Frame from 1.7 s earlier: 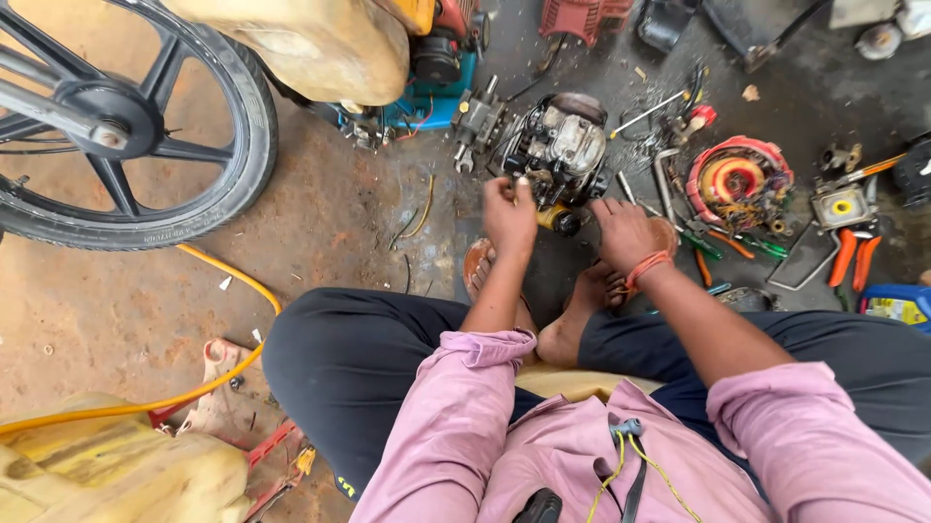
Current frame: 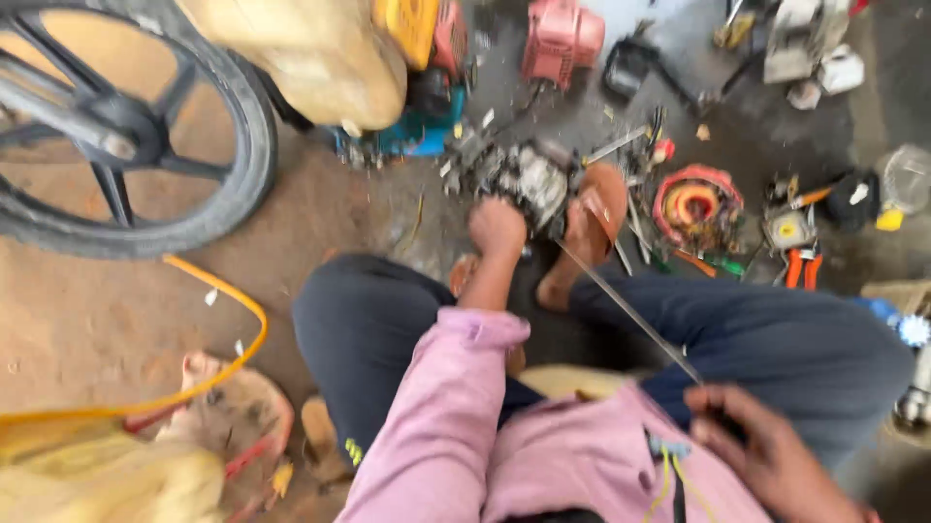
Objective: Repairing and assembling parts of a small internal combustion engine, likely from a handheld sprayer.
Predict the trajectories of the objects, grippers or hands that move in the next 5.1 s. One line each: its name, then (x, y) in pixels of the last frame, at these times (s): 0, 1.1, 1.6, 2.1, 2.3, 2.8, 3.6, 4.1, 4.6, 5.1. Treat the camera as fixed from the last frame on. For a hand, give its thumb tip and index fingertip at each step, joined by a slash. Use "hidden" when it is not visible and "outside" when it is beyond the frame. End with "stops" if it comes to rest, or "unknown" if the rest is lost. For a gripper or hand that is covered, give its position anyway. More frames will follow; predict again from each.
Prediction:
small metal engine: (527, 189) (525, 178) (531, 176) (539, 172) (529, 182) (517, 184) (512, 180) (520, 179) (517, 183) (508, 179)
starter cord with black pull handle: (723, 423) (709, 307) (555, 231) (659, 309) (700, 341) (544, 243) (599, 277) (728, 324) (744, 361) (539, 229)
left hand: (506, 197)/(499, 206) (501, 197)/(475, 200) (507, 192)/(497, 201) (511, 187)/(509, 201) (506, 189)/(502, 206) (479, 208)/(481, 213) (489, 196)/(484, 215) (503, 190)/(498, 199) (497, 200)/(487, 211) (489, 202)/(480, 219)
right hand: (696, 432)/(692, 400) (707, 314)/(690, 295) (552, 237)/(558, 226) unknown

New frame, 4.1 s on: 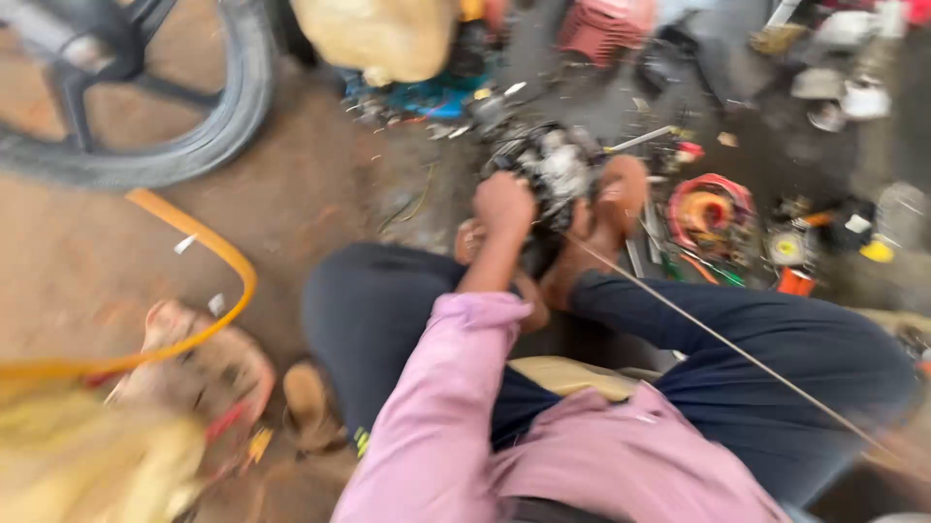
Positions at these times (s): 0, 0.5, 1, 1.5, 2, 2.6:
small metal engine: (544, 171) (539, 175) (534, 170) (569, 178) (535, 171) (533, 178)
starter cord with black pull handle: (756, 363) (779, 405) (548, 226) (687, 383) (722, 329) (543, 237)
left hand: (525, 180)/(517, 188) (516, 190)/(502, 198) (510, 190)/(495, 206) (547, 176)/(533, 190) (507, 182)/(502, 189) (510, 194)/(496, 207)
right hand: (735, 320)/(761, 256) (779, 426)/(766, 396) (537, 230)/(536, 221) (850, 328)/(823, 306) (702, 342)/(691, 321) (537, 239)/(536, 235)

